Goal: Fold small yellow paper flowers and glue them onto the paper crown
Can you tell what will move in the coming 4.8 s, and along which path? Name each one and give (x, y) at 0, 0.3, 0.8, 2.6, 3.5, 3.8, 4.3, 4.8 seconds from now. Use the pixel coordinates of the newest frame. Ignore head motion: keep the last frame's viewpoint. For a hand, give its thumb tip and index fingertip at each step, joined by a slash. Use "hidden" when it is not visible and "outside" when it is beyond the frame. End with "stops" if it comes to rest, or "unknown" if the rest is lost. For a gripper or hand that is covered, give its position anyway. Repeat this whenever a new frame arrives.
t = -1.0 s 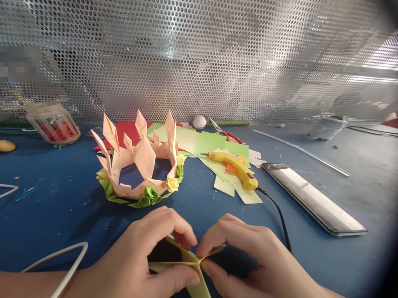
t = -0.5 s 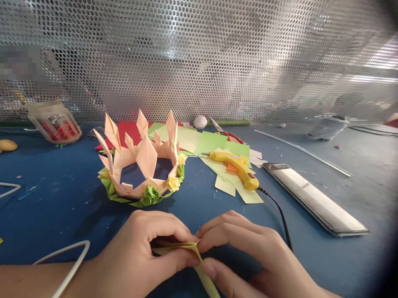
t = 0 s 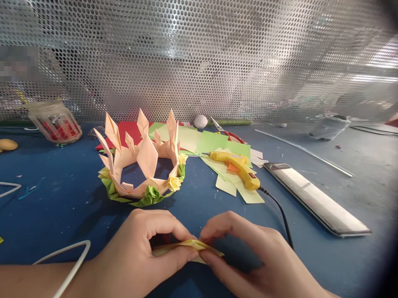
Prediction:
small yellow folded paper: (193, 248) (191, 247) (189, 247) (187, 269) (198, 241) (205, 272) (199, 234) (198, 243)
left hand: (195, 245)/(198, 258) (188, 250)/(195, 259) (185, 253)/(191, 265) (197, 274)/(193, 270) (201, 243)/(190, 268) (206, 275)/outside (201, 230)/(187, 258) (203, 241)/(192, 260)

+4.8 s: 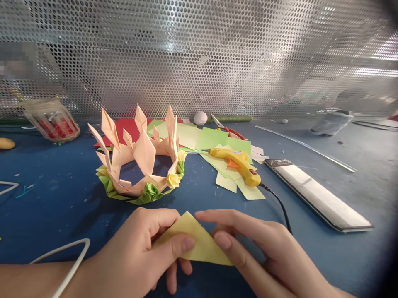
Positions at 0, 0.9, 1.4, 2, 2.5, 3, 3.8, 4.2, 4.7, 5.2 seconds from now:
small yellow folded paper: (198, 240) (188, 224) (188, 222) (189, 234) (190, 235) (195, 240) (196, 252) (192, 260) (198, 230) (201, 246)
left hand: (203, 239)/(192, 257) (204, 229)/(189, 238) (202, 222)/(191, 234) (212, 254)/(200, 250) (203, 241)/(194, 253) (208, 257)/(196, 262) (215, 256)/(189, 285) (201, 236)/(187, 252) (189, 212)/(184, 238) (201, 231)/(175, 262)
right hand: (212, 235)/(193, 234) (230, 237)/(197, 252) (222, 247)/(195, 262) (200, 233)/(205, 246) (196, 228)/(198, 228) (199, 222)/(205, 240) (199, 245)/(231, 278) (191, 251)/(221, 270) (201, 216)/(207, 237) (200, 230)/(208, 250)

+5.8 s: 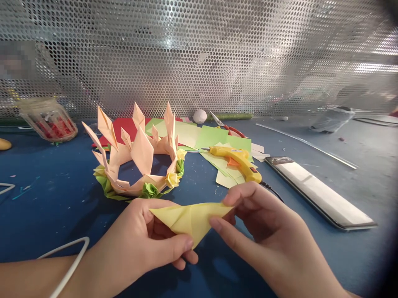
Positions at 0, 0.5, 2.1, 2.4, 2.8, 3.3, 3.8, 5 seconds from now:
small yellow folded paper: (193, 221) (196, 227) (191, 238) (192, 246) (196, 239) (195, 237) (196, 229) (200, 246)
left hand: (201, 239)/(204, 232) (200, 226)/(197, 240) (203, 244)/(196, 251) (203, 246)/(193, 255) (199, 236)/(192, 254) (198, 240)/(190, 255) (200, 224)/(192, 238) (201, 238)/(197, 262)
right hand: (210, 214)/(223, 212) (221, 217)/(219, 226) unknown

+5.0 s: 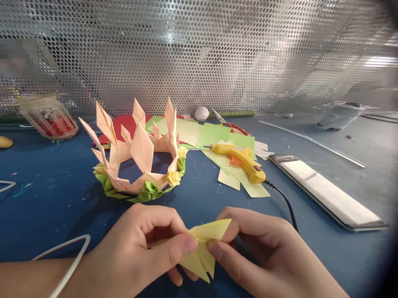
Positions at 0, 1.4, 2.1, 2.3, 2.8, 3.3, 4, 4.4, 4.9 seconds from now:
small yellow folded paper: (201, 247) (201, 239) (195, 235) (193, 240) (191, 245) (188, 245) (204, 248) (209, 258) (210, 259)
left hand: (203, 238)/(199, 264) (209, 275)/(201, 204) (200, 233)/(201, 213) (206, 251)/(201, 233) (211, 260)/(198, 224) (195, 229)/(182, 224) (196, 229)/(189, 232) (201, 242)/(198, 232) (203, 233)/(203, 234)
right hand: (202, 237)/(219, 262) (228, 241)/(213, 260) (202, 251)/(212, 257) (200, 242)/(214, 253) (196, 242)/(206, 235) (187, 255)/(199, 250) (203, 226)/(203, 235) (205, 228)/(205, 246) (203, 230)/(204, 238)

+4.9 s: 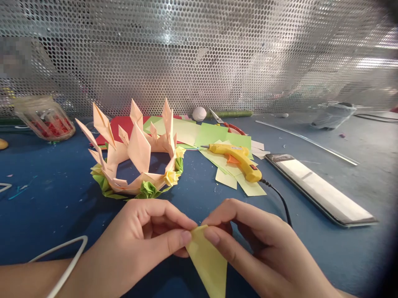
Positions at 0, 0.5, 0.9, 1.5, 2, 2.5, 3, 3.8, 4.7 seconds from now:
small yellow folded paper: (207, 257) (203, 230) (200, 237) (197, 244) (197, 250) (195, 249) (192, 260) (194, 256) (195, 265)
left hand: (199, 232)/(199, 233) (192, 243)/(201, 213) (199, 238)/(197, 244) (200, 241)/(196, 243) (198, 238)/(193, 251) (199, 234)/(189, 236) (194, 224)/(191, 237) (193, 249)/(198, 251) (193, 238)/(181, 257)
right hand: (200, 229)/(201, 236) (207, 224)/(202, 233) (207, 236)/(209, 231) (203, 233)/(208, 248) (205, 239)/(203, 251) (217, 241)/(189, 248) (209, 251)/(189, 264) (193, 251)/(196, 264) (197, 241)/(204, 269)

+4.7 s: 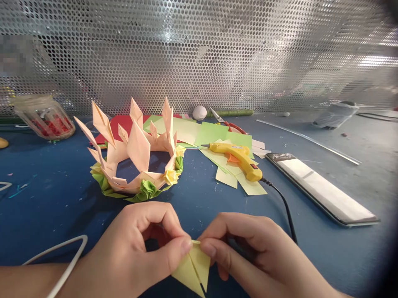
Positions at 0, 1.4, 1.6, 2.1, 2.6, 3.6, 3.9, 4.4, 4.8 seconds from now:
small yellow folded paper: (195, 264) (200, 239) (198, 242) (197, 239) (196, 258) (193, 226) (193, 228) (191, 232) (187, 235)
left hand: (193, 237)/(181, 256) (199, 248)/(187, 252) (200, 233)/(185, 250) (195, 232)/(192, 245) (191, 248)/(188, 265) (182, 216)/(178, 212) (185, 220)/(182, 215) (186, 223)/(188, 212) (186, 217)/(183, 229)
right hand: (197, 241)/(204, 268) (193, 252)/(181, 241) (188, 245)/(187, 244) (190, 247)/(190, 236) (190, 272)/(182, 220) (179, 243)/(200, 246) (177, 249)/(200, 252) (183, 260)/(201, 262) (168, 247)/(176, 274)

